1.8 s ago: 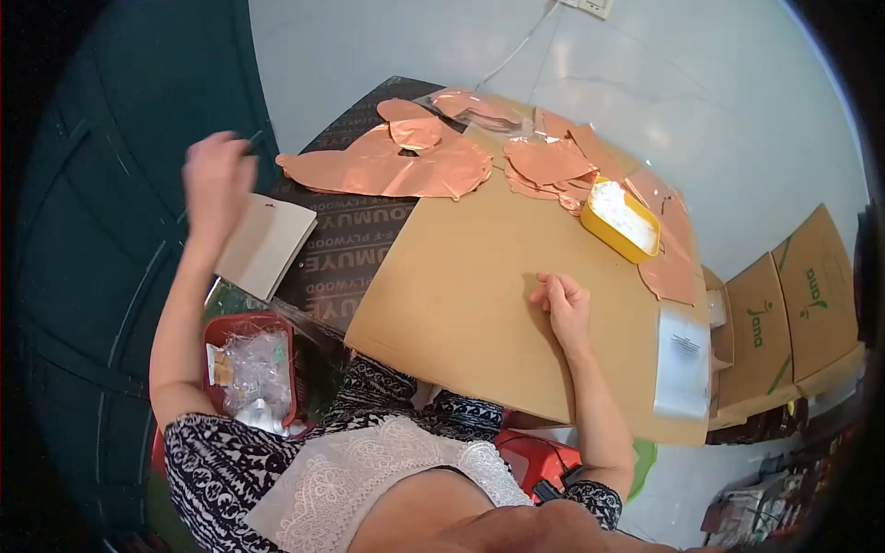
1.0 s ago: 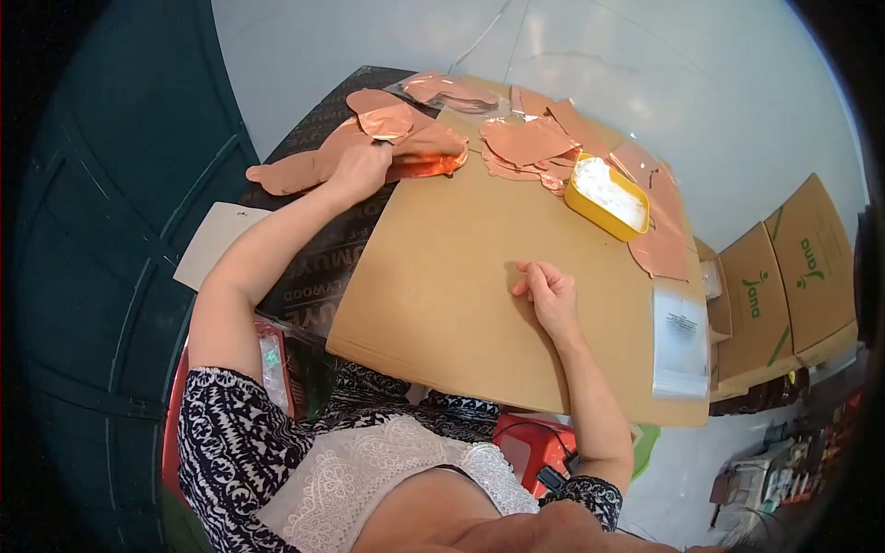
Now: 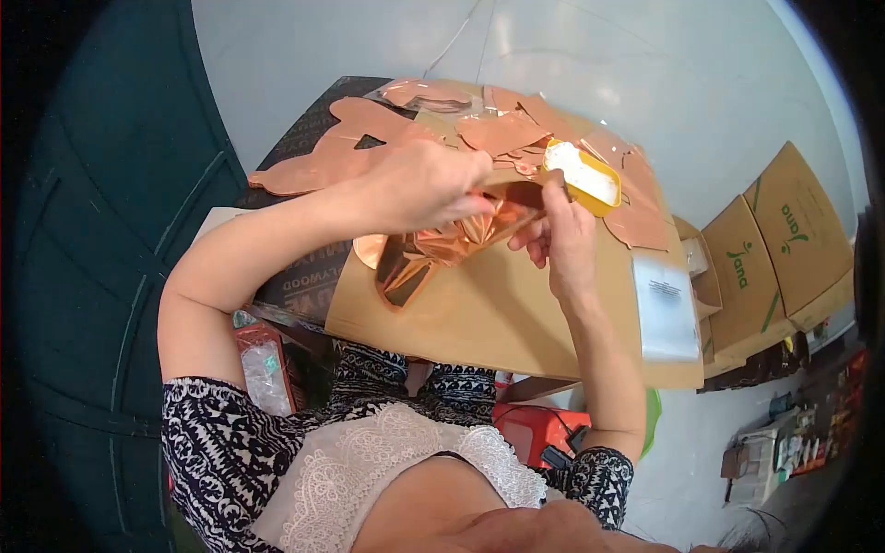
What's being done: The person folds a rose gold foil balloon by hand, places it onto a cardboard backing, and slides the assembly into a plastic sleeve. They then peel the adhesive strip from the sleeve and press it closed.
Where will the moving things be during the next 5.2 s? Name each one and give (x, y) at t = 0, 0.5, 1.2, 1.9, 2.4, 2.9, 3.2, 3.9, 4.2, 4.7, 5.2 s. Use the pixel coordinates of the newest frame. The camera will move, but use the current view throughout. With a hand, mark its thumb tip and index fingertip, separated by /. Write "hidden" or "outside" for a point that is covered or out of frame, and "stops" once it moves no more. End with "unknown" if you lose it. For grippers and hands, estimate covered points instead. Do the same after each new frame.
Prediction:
rose gold letter A foil balloon: (456, 232) (501, 203) (508, 245) (502, 247) (537, 278) (546, 245) (461, 262) (463, 282) stops
rose gold letter A foil balloon: (445, 232) (428, 137) (346, 122) (368, 149) (364, 148) (364, 148) (364, 148) (366, 147) (360, 145) (347, 149) (337, 129)
left hand: (487, 209)/(467, 181) (356, 79)/(361, 93) (379, 88)/(378, 80) (428, 145)/(438, 131) (534, 231)/(561, 195) (522, 172)/(514, 184) (457, 183)/(444, 191) (423, 172)/(404, 142) (415, 166)/(392, 148) (431, 146)/(427, 131) (463, 158)/(467, 157)
right hand: (540, 192)/(524, 206) (590, 239)/(582, 253) (613, 264)/(607, 270) (613, 263)/(603, 264) (674, 277)/(662, 262) (704, 192)/(699, 175) (631, 237)/(628, 211) (528, 309)/(544, 276) (524, 307)/(538, 273) (528, 307)/(539, 271) (502, 209)/(502, 200)

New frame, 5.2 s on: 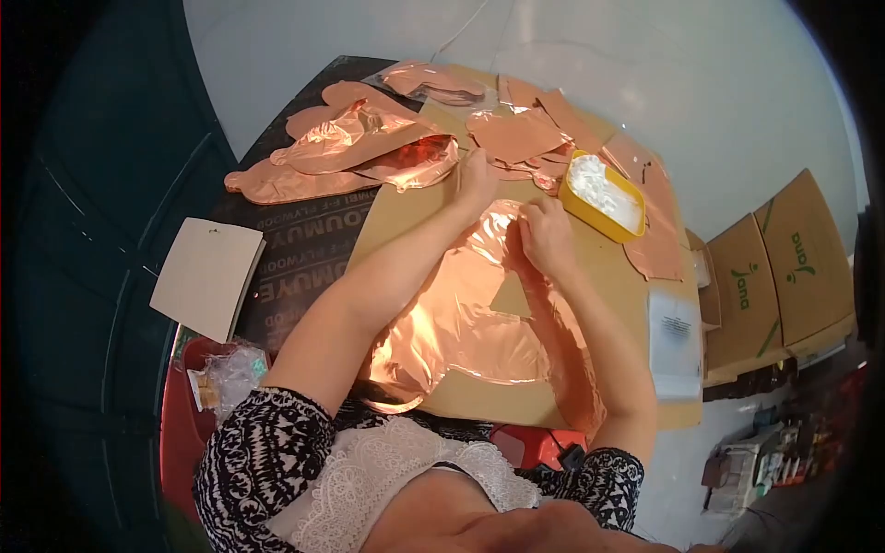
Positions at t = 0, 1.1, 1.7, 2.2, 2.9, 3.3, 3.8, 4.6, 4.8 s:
folded rose gold foil balloon: (516, 134) (499, 120) (552, 73) (510, 87) stops
left hand: (486, 162)/(490, 160) (479, 158)/(484, 154) (481, 154)/(485, 153) (479, 153)/(485, 150) (472, 148)/(466, 141) (472, 149)/(468, 142) (468, 123)/(481, 139) (476, 134)/(486, 144) (475, 140)/(487, 147)
right hand: (524, 221)/(525, 211) (534, 143)/(528, 129) (584, 93)/(610, 70) (517, 152)/(524, 130) (502, 147)/(506, 140) (500, 148)/(504, 147) (515, 165)/(511, 158) (494, 157)/(500, 160) (492, 154)/(494, 156)

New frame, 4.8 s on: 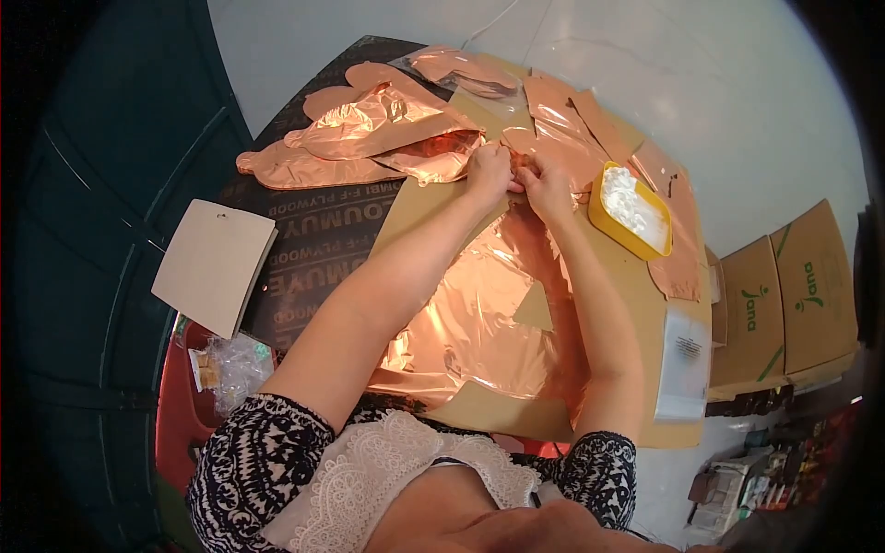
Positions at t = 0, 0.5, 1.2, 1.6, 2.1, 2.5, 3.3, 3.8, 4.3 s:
long rose gold letter balloon with red valve: (531, 153) (532, 155) (528, 152) (531, 154) (558, 143) (586, 106) (581, 263) (572, 335) (591, 336)
left hand: (504, 150)/(515, 158) (504, 151)/(512, 161) (503, 148)/(515, 157) (506, 149)/(516, 160) (502, 152)/(514, 156) (502, 151)/(511, 155) (500, 146)/(510, 149) (508, 149)/(509, 150) (527, 121)/(533, 122)
right hand: (520, 166)/(522, 169) (546, 149)/(547, 153) (520, 164)/(526, 163) (528, 148)/(526, 156) (576, 116)/(570, 118) (631, 79)/(628, 74) (601, 365)/(598, 357) (578, 453)/(573, 445) (580, 453)/(577, 444)

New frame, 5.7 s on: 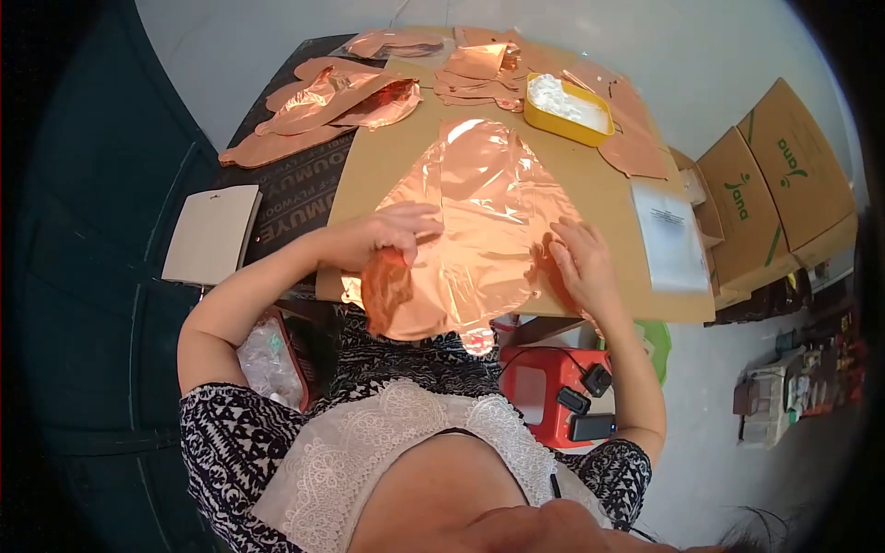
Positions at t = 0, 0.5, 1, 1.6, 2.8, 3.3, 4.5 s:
left hand: (403, 270)/(404, 259) (391, 333)/(417, 245) (434, 318)/(459, 283) (407, 310)/(435, 274) (416, 312)/(445, 275) (418, 322)/(450, 273) (316, 246)/(324, 220)

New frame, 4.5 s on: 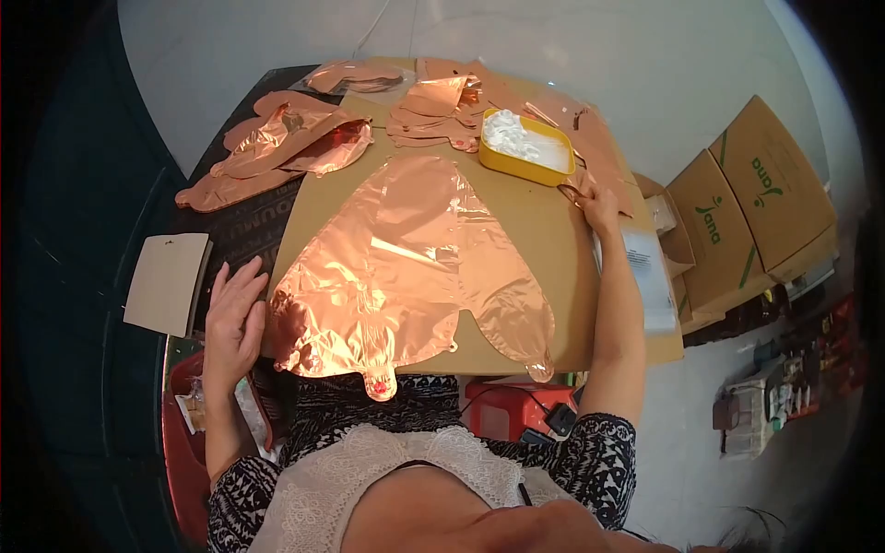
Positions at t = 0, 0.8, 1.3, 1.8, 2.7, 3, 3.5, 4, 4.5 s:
rose gold branched letter foil balloon: (597, 163) (598, 165) (531, 182) (500, 273) (472, 215) (513, 198) (547, 234) (395, 239) (388, 269)
left hand: (256, 304)/(262, 278) (255, 308)/(261, 283) (359, 248)/(388, 268) (478, 210)/(496, 227) (401, 142)/(458, 138) (399, 163)/(440, 150) (392, 340)/(397, 325) (318, 315)/(323, 309) (317, 298)/(326, 291)
right hand: (578, 197)/(587, 202) (627, 125)/(626, 125) (539, 201)/(537, 181) (464, 367)/(466, 355) (580, 184)/(520, 169) (636, 157)/(621, 145) (691, 143)/(681, 129) (468, 138)/(462, 156) (524, 214)/(515, 208)

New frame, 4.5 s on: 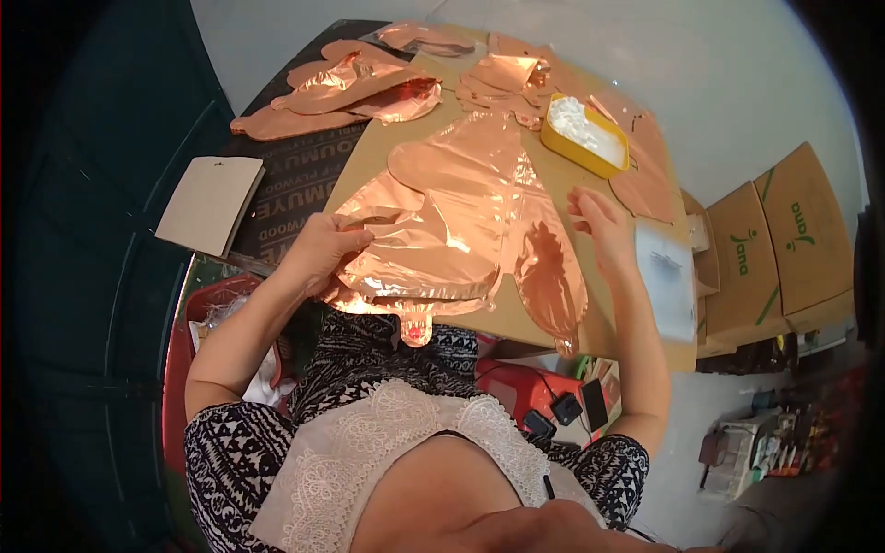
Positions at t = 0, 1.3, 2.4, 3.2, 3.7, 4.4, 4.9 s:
rose gold branched letter foil balloon: (449, 221) (447, 227) (433, 227) (417, 231) (423, 230) (436, 223) (438, 216)
left hand: (372, 237)/(381, 233) (370, 253)/(377, 241) (368, 248)/(378, 236) (295, 289)/(306, 316) (327, 287)/(329, 302) (356, 287)/(352, 279) (397, 293)/(397, 276)
right hand: (584, 197)/(574, 190) (582, 231)/(567, 225) (451, 259)/(460, 211) (426, 291)/(430, 229) (425, 293)/(429, 232) (427, 297)/(422, 240) (421, 295)/(433, 226)

